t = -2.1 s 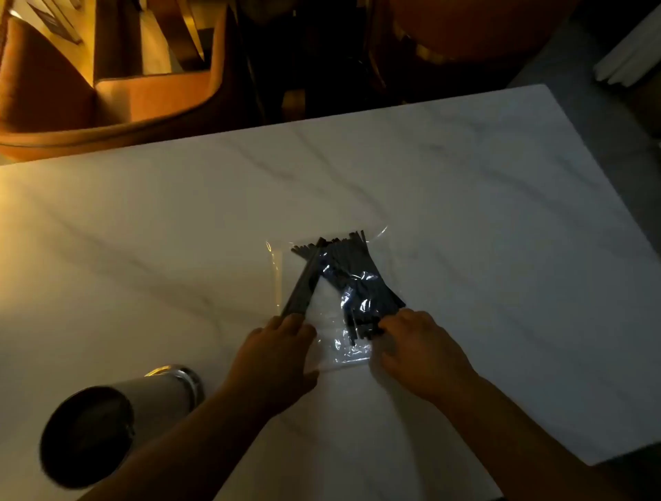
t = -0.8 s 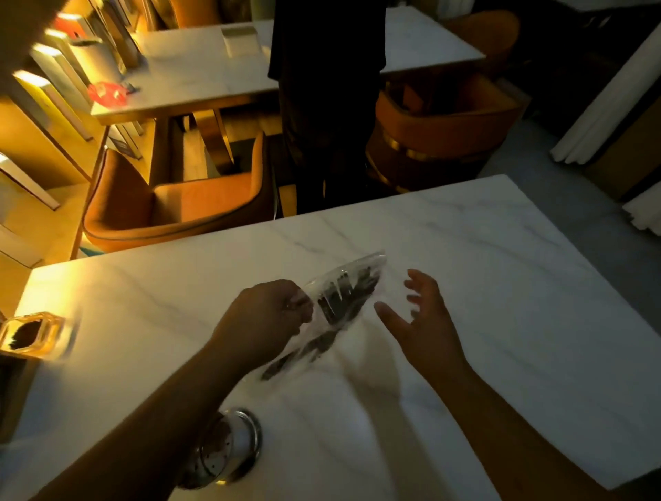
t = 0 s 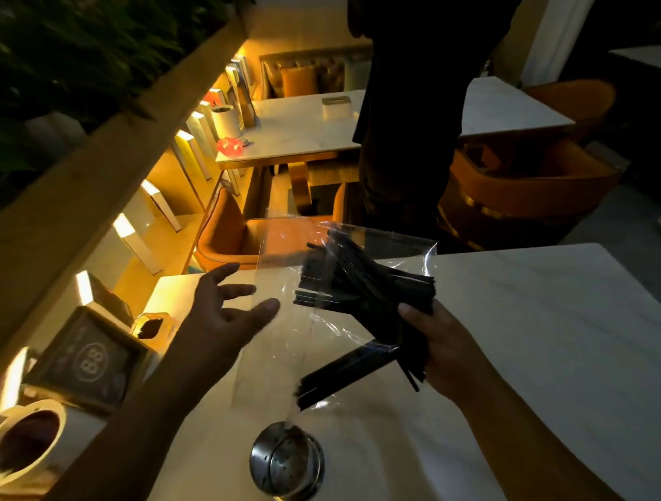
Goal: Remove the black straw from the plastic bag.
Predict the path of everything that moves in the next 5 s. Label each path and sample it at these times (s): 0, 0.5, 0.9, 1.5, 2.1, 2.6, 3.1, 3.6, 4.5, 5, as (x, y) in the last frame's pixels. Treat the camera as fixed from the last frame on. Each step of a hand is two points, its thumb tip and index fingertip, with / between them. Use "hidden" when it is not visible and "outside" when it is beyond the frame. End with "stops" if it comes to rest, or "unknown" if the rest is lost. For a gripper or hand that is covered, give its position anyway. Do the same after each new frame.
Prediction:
clear plastic bag: (336, 315) (333, 311) (315, 314) (323, 303) (325, 317) (323, 318) (323, 294) (328, 327) (341, 331) (349, 356)
bundle of black straws: (367, 310) (369, 310) (368, 339) (370, 346) (371, 380) (380, 387) (367, 337) (387, 404) (398, 399) (399, 428)
left hand: (286, 311)/(243, 262) (248, 298)/(247, 285) (220, 300)/(231, 297) (216, 295)/(226, 296) (207, 294)/(222, 295) (194, 302)/(205, 303) (182, 300)/(196, 303) (170, 301)/(201, 311) (206, 340)/(273, 348) (260, 392)/(282, 409)
right hand: (398, 304)/(387, 287) (403, 303)/(396, 284) (434, 280)/(410, 276) (453, 280)/(435, 281) (474, 271)/(454, 278) (482, 265)/(462, 270) (468, 271)/(452, 275) (496, 265)/(471, 267) (492, 274)/(467, 280) (481, 287)/(460, 291)

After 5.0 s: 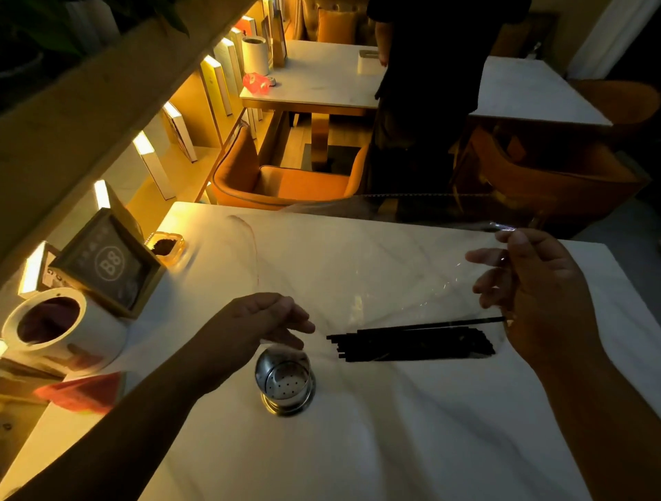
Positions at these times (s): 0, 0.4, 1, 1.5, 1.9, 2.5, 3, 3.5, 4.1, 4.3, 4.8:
clear plastic bag: (377, 279) (361, 302) (340, 302) (332, 286) (338, 278) (320, 274) (297, 275) (303, 271) (294, 271) (295, 269) (294, 292)
bundle of black straws: (413, 344) (407, 361) (409, 347) (398, 339) (388, 345) (350, 349) (304, 361) (298, 359) (290, 361) (286, 360) (286, 365)
left hand: (288, 298)/(306, 317) (268, 335)/(292, 348) (257, 355)/(279, 365) (251, 351)/(272, 357) (257, 351)/(276, 356) (249, 353)/(267, 356) (243, 361)/(259, 363) (243, 355)/(261, 358) (227, 366)/(249, 371) (222, 373)/(243, 377) (214, 371)/(235, 374)
right hand: (514, 234)/(494, 236) (478, 250)/(459, 254) (437, 236)/(422, 243) (421, 218)/(407, 226) (416, 206)/(406, 217) (357, 180)/(347, 191) (288, 183)/(281, 191) (281, 168)/(278, 175) (260, 158)/(254, 167) (254, 140)/(254, 152) (267, 181)/(263, 189)

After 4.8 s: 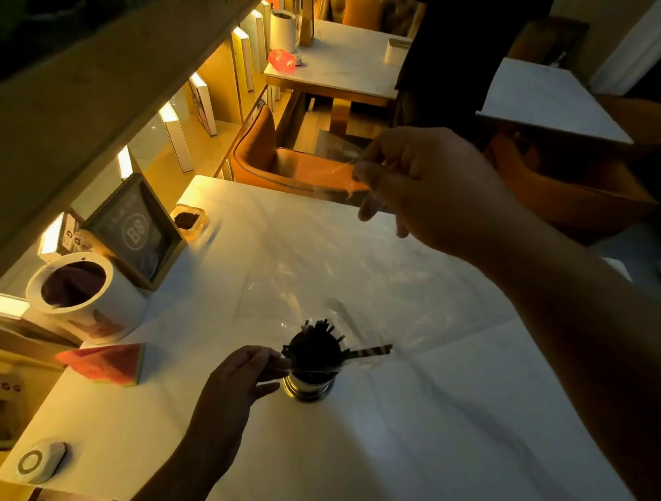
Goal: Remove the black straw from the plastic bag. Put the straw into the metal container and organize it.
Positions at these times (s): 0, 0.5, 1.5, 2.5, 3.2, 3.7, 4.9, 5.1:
clear plastic bag: (362, 279) (368, 259) (385, 245) (575, 227) (506, 237) (474, 262) (471, 356) (469, 362)
left hand: (257, 351)/(280, 357) (256, 348)/(281, 351) (263, 317)/(283, 320) (379, 264)/(362, 251) (445, 256)/(433, 252) (445, 241)/(445, 223) (447, 340)/(437, 296) (460, 360)/(454, 321)
right hand: (366, 159)/(361, 167) (382, 140)/(379, 151) (436, 133)/(429, 138) outside (625, 263)/(608, 256) (568, 321)/(563, 317) (516, 375)/(534, 361) (490, 389)/(506, 360)

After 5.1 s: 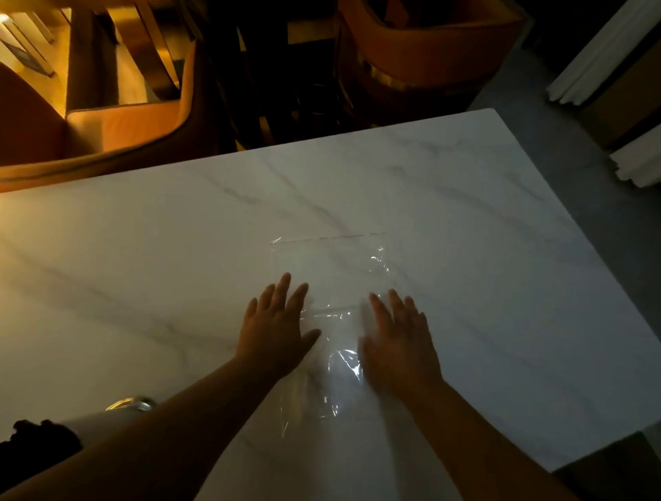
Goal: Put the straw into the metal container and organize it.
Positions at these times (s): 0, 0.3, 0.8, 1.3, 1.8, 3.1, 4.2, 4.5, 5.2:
bundle of black straws: (36, 449) (36, 449) (36, 449) (36, 449) (17, 483) (31, 467) (61, 450) (49, 464) (45, 482)
left hand: (319, 328)/(302, 279) (317, 348)/(305, 298) (262, 314)/(253, 285) outside/(16, 360) outside outside (26, 486)/(8, 420) outside (4, 499)/outside
right hand: (365, 341)/(377, 297) (358, 350)/(366, 311) (285, 379)/(280, 358) (79, 482)/(72, 468) outside outside/(13, 405) (17, 460)/(42, 392) (9, 447)/(26, 414) outside/(45, 431)

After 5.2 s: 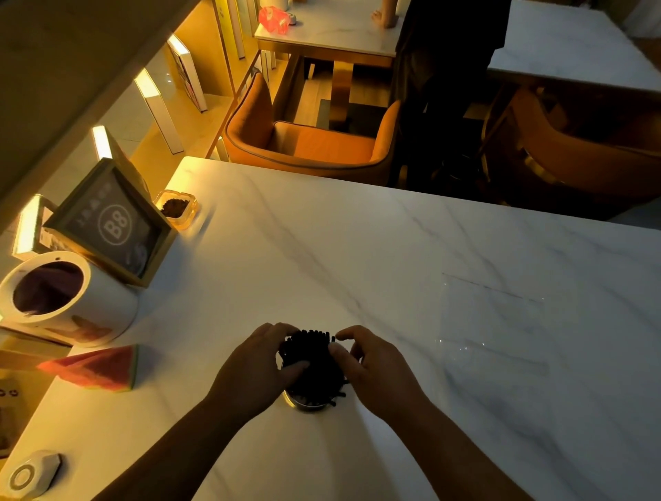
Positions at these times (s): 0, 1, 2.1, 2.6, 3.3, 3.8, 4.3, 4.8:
small handful of black straws: hidden hidden (273, 285) (357, 313) hidden hidden (260, 316) (327, 290)
left hand: (309, 362)/(299, 329) (309, 359)/(298, 326) (207, 275)/(210, 270) (287, 332)/(291, 329) (313, 335)/(311, 331) (306, 328)/(304, 327) (231, 283)/(231, 280) (260, 297)/(266, 298)
right hand: (329, 346)/(336, 332) (323, 347)/(331, 313) (324, 346)/(326, 354) (344, 304)/(339, 314) (317, 349)/(322, 327) (321, 343)/(325, 331) (326, 342)/(329, 329) (302, 314)/(301, 312)

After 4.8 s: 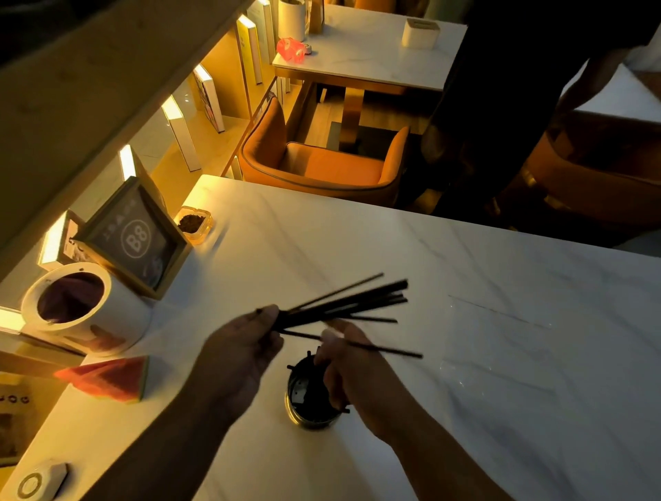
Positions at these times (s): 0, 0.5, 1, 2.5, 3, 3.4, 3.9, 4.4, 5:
bundle of black straws: (313, 386) (313, 386) (328, 384) (321, 393) (321, 393) (321, 393) (323, 384) stops
small handful of black straws: (339, 310) (378, 336) hidden (276, 326) (345, 341) (363, 342) hidden hidden (291, 316)
left hand: (275, 314)/(280, 315) (307, 351)/(301, 335) (333, 359)/(334, 349) (233, 293)/(235, 286) (275, 338)/(279, 333) (305, 356)/(311, 356) (319, 367)/(317, 333) (317, 347)/(314, 343) (239, 292)/(240, 286)
right hand: (315, 332)/(312, 330) (340, 341)/(341, 349) (332, 376)/(335, 361) (346, 359)/(346, 355) (354, 320)/(333, 304) (361, 310)/(350, 327) (328, 360)/(330, 355) (334, 363)/(337, 353) (347, 350)/(346, 358)

